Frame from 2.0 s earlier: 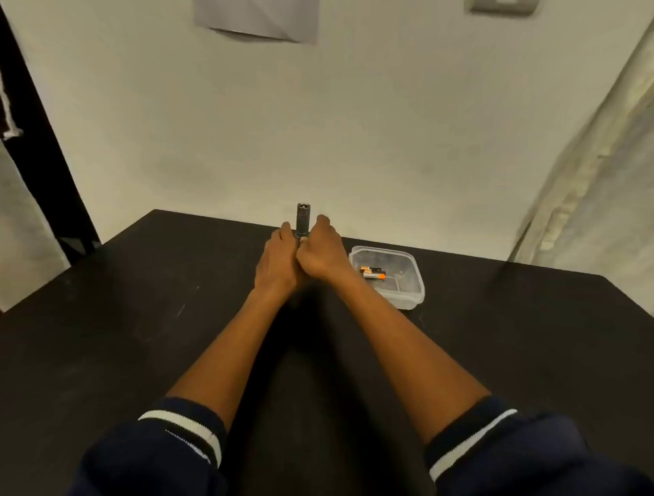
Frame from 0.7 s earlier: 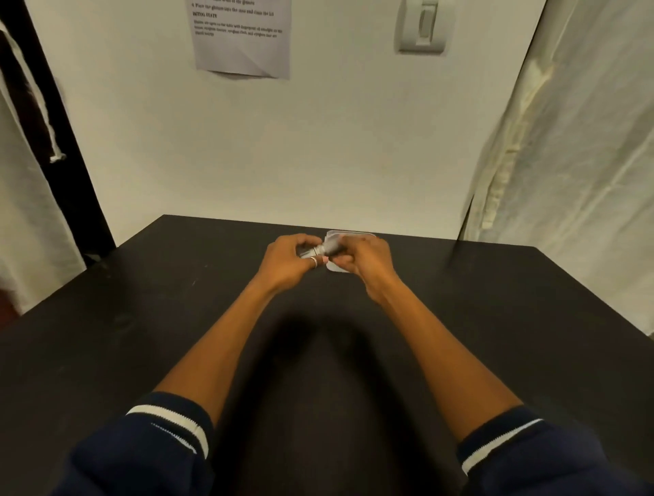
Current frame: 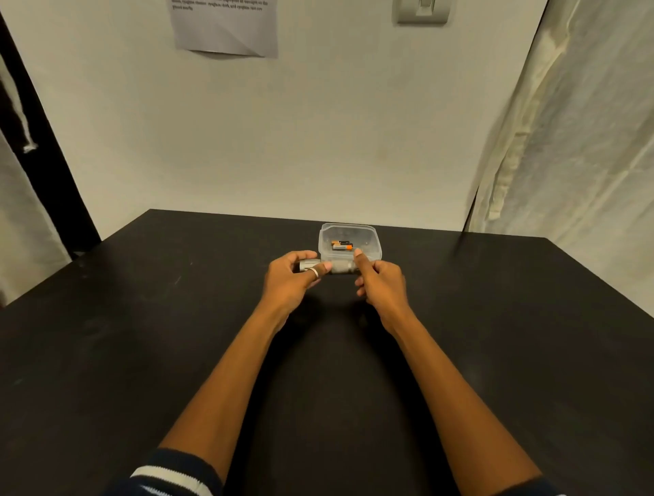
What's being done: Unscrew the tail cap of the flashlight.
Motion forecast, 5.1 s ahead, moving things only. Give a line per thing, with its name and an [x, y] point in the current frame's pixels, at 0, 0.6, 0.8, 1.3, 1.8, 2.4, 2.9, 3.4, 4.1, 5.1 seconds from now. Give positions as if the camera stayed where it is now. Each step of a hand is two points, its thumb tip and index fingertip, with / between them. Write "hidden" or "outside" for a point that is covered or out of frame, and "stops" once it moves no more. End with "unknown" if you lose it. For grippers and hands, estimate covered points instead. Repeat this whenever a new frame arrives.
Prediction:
left hand: [328, 266]/[317, 255] [327, 261]/[321, 262] [327, 261]/[322, 262] [328, 260]/[323, 263] [324, 255]/[320, 261] stops
right hand: [359, 249]/[354, 274] [359, 255]/[353, 264] [361, 258]/[354, 269] [358, 254]/[353, 269] [359, 255]/[353, 267] [357, 258]/[352, 270] stops

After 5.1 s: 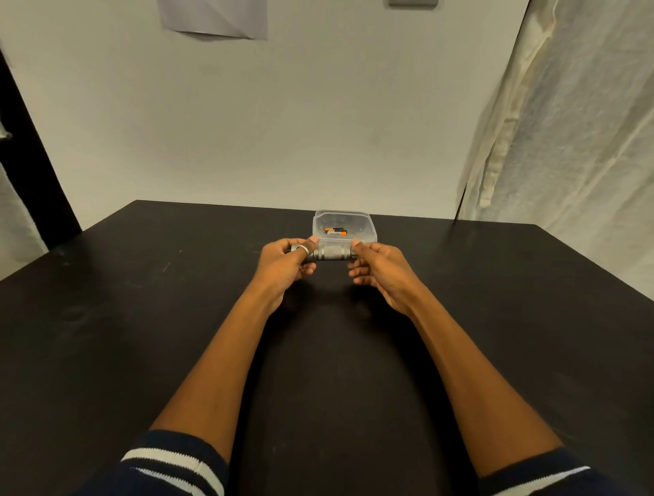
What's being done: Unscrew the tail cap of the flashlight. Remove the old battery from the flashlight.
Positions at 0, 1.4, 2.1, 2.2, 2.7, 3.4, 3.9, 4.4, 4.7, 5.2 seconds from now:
silver flashlight body: [323, 252] [323, 253] [323, 252] [323, 252] [322, 253] [323, 253] [323, 231] [333, 225] [333, 249] [311, 250]
flashlight tail cap: [354, 252] [355, 254] [357, 252] [358, 253] [366, 265] [376, 281] stops
left hand: [314, 237]/[313, 245] [315, 237]/[312, 245] [315, 237]/[312, 245] [315, 237]/[312, 245] [316, 238]/[312, 244] [316, 238]/[313, 245] [319, 217]/[304, 213] [323, 224]/[311, 207] [334, 265]/[334, 246] [323, 264]/[312, 245]
right hand: [353, 244]/[347, 254] [355, 240]/[347, 253] [357, 244]/[352, 259] [355, 243]/[354, 264] [375, 273]/[364, 267] [365, 274]/[367, 260] [348, 246]/[343, 239] [364, 235]/[360, 229] [362, 231]/[361, 226] [379, 219]/[381, 213]

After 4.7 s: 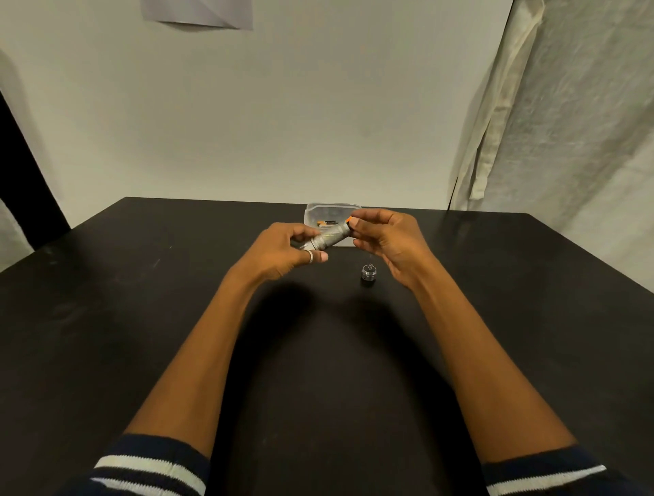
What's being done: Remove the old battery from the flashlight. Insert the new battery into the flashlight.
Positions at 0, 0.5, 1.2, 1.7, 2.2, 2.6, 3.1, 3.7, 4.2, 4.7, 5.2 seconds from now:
silver flashlight body: [324, 240] [302, 243] stops
black battery holder: [350, 225] [358, 215] [352, 224] [370, 222] [349, 237] [346, 236] [346, 242] [341, 243] stops
black and copper battery: hidden [356, 219] [353, 226] [372, 222] [348, 241] [347, 237] [350, 238] [341, 245] [341, 243] [355, 231] [387, 275]
left hand: [325, 257]/[325, 238] [314, 256]/[304, 237] [329, 198]/[318, 197] [351, 221]/[367, 225] [341, 240]/[351, 238] [336, 240]/[345, 238] [338, 240]/[351, 242] [335, 240]/[347, 242] stops
right hand: [352, 222]/[351, 217] [369, 210]/[371, 204] [364, 209]/[365, 210] [378, 204]/[378, 206] [352, 239]/[357, 223] [345, 246]/[354, 219] [344, 251]/[353, 225] [347, 250]/[341, 238] [344, 250]/[336, 239] [355, 224]/[355, 220] [387, 271]/[387, 271]

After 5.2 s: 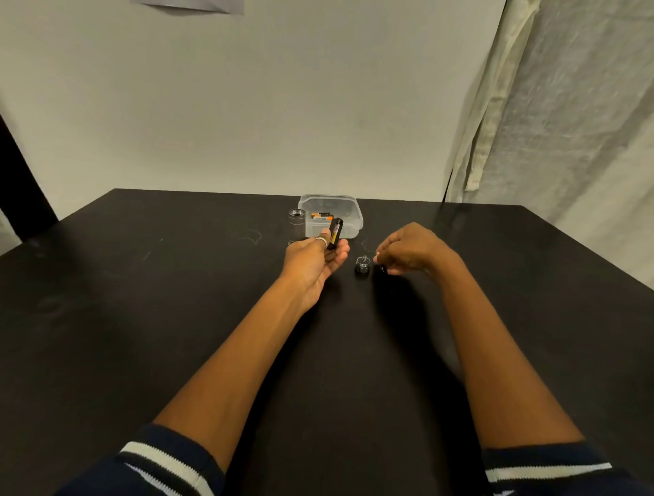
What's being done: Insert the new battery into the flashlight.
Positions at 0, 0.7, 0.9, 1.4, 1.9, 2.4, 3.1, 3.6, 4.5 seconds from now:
black battery holder: [334, 233] [336, 233] [337, 233] [339, 233] [347, 230] [346, 231] [342, 234] stops
yellow and black battery: [335, 234] [336, 234] [337, 234] [338, 234] [347, 230] [347, 232] [345, 232] [347, 232] [352, 221]
left hand: [328, 233]/[338, 237] [329, 234]/[339, 237] [329, 234]/[338, 236] [329, 234]/[341, 237] [336, 233]/[352, 235] [341, 230]/[351, 233] [338, 232]/[347, 235] stops
right hand: [381, 262]/[381, 262] [379, 256]/[379, 262] [377, 260]/[376, 262] [375, 248]/[375, 257] [356, 217]/[348, 218] [354, 212]/[353, 216] [343, 241]/[350, 223] [344, 244]/[353, 218] [364, 216]/[358, 211]

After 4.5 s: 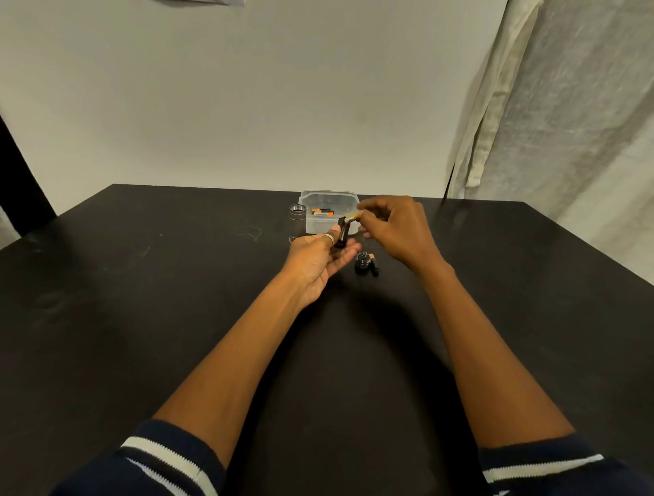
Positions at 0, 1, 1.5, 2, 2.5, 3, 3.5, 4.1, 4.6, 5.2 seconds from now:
yellow and black battery: [354, 217] [382, 258] [378, 262] stops
orange and silver battery: hidden [347, 228] [347, 228] [346, 228] [345, 227] [345, 226] [346, 228] [344, 225] [380, 231] [386, 261]
right hand: [365, 212]/[359, 207] [382, 255]/[388, 261] [377, 245]/[386, 256] [381, 223]/[387, 243] [349, 213]/[349, 216] [350, 230]/[345, 214] [344, 233]/[350, 219] [337, 245]/[352, 214] [382, 232]/[383, 223] [392, 257]/[391, 260]

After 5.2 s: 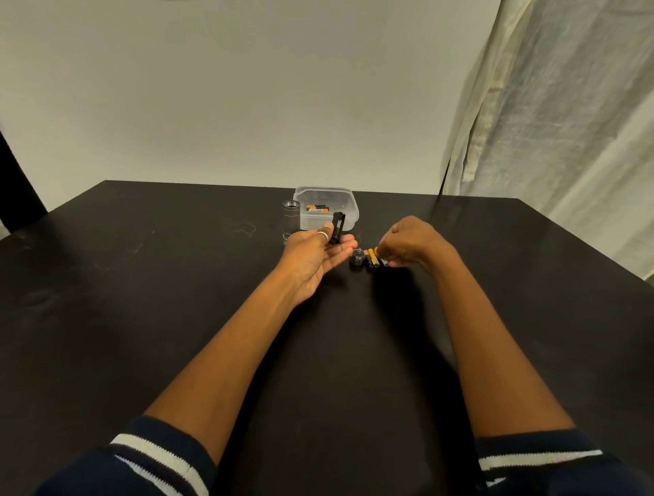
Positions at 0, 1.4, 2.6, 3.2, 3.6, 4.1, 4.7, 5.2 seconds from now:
orange and silver battery: [319, 211] [319, 211] [335, 200] [399, 255] [399, 265] [370, 203] [333, 223] [334, 223]
right hand: [387, 253]/[386, 256] [332, 201]/[320, 200] [341, 192]/[340, 190] [392, 219]/[393, 224] [404, 268]/[401, 258] [371, 203]/[367, 193] [333, 215]/[337, 211] [335, 216]/[340, 199]

